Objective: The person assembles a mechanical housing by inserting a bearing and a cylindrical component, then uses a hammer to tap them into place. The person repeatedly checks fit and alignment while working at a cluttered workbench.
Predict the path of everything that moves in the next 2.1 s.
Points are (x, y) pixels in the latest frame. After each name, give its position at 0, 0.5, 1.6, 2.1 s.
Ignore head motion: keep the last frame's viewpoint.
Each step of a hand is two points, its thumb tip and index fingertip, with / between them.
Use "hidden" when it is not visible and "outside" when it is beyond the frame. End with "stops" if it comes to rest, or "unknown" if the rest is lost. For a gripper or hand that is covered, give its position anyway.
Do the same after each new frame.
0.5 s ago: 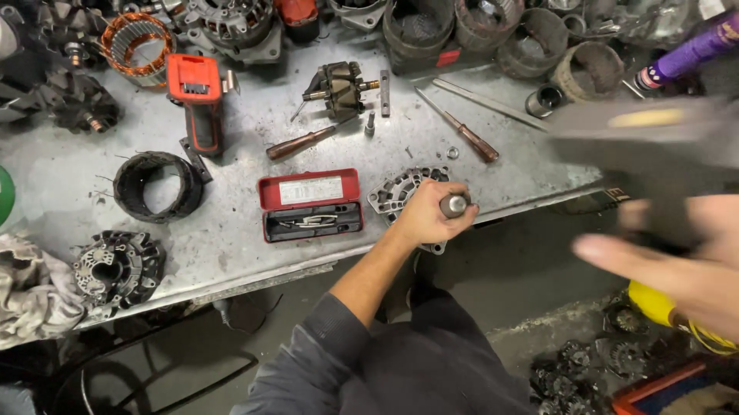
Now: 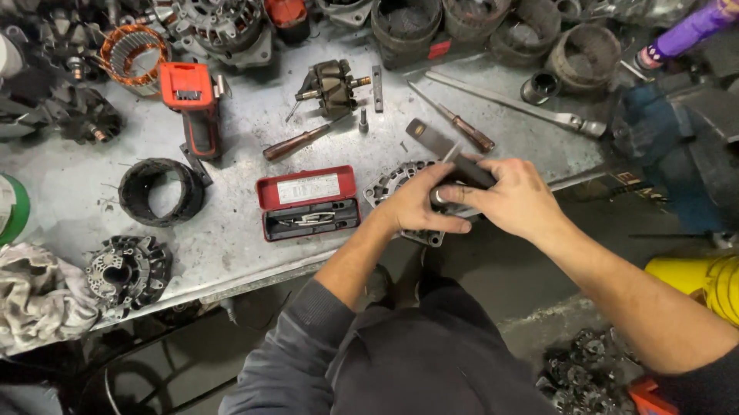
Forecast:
steel hammer with dark handle: (453, 156) (531, 175) (652, 120) (692, 136)
left hand: (469, 228)/(470, 192) (458, 209)/(440, 211) (459, 205)/(443, 209) (459, 202)/(444, 207)
right hand: (440, 197)/(476, 207) (507, 212)/(524, 235) (559, 203)/(586, 230) (568, 201)/(590, 233)

